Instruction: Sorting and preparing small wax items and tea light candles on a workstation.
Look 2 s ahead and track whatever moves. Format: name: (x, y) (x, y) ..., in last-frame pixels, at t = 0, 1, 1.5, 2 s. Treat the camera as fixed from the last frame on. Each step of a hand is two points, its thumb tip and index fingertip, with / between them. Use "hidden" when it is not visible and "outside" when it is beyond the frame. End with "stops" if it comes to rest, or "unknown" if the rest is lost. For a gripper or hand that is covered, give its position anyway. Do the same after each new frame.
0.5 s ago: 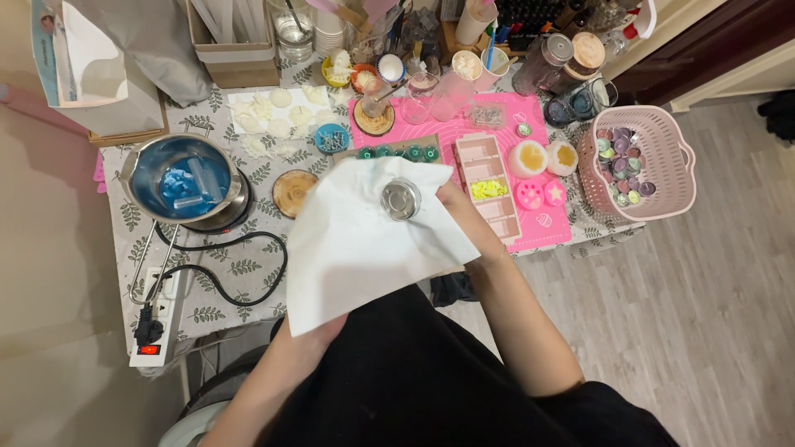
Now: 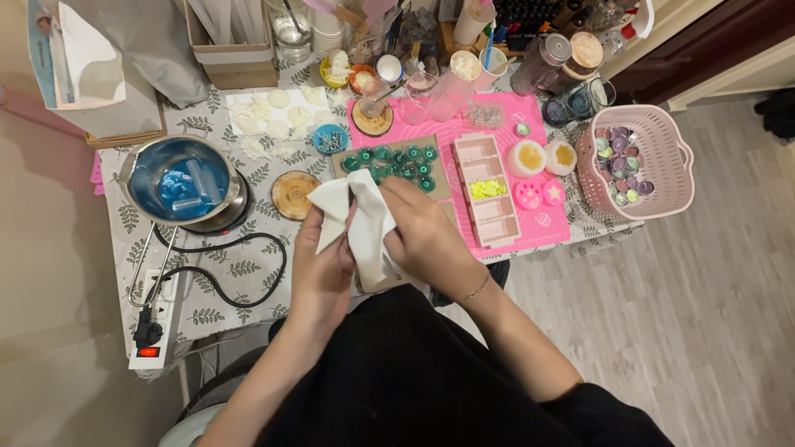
white paper towel: (358, 221) (379, 225) (377, 235) (333, 239)
left hand: (351, 218)/(348, 192) (375, 232)/(354, 178) (363, 225)/(357, 188) (329, 218)/(331, 201)
right hand: (385, 220)/(371, 193) (373, 204)/(381, 182) (382, 207)/(381, 191) (345, 233)/(350, 208)

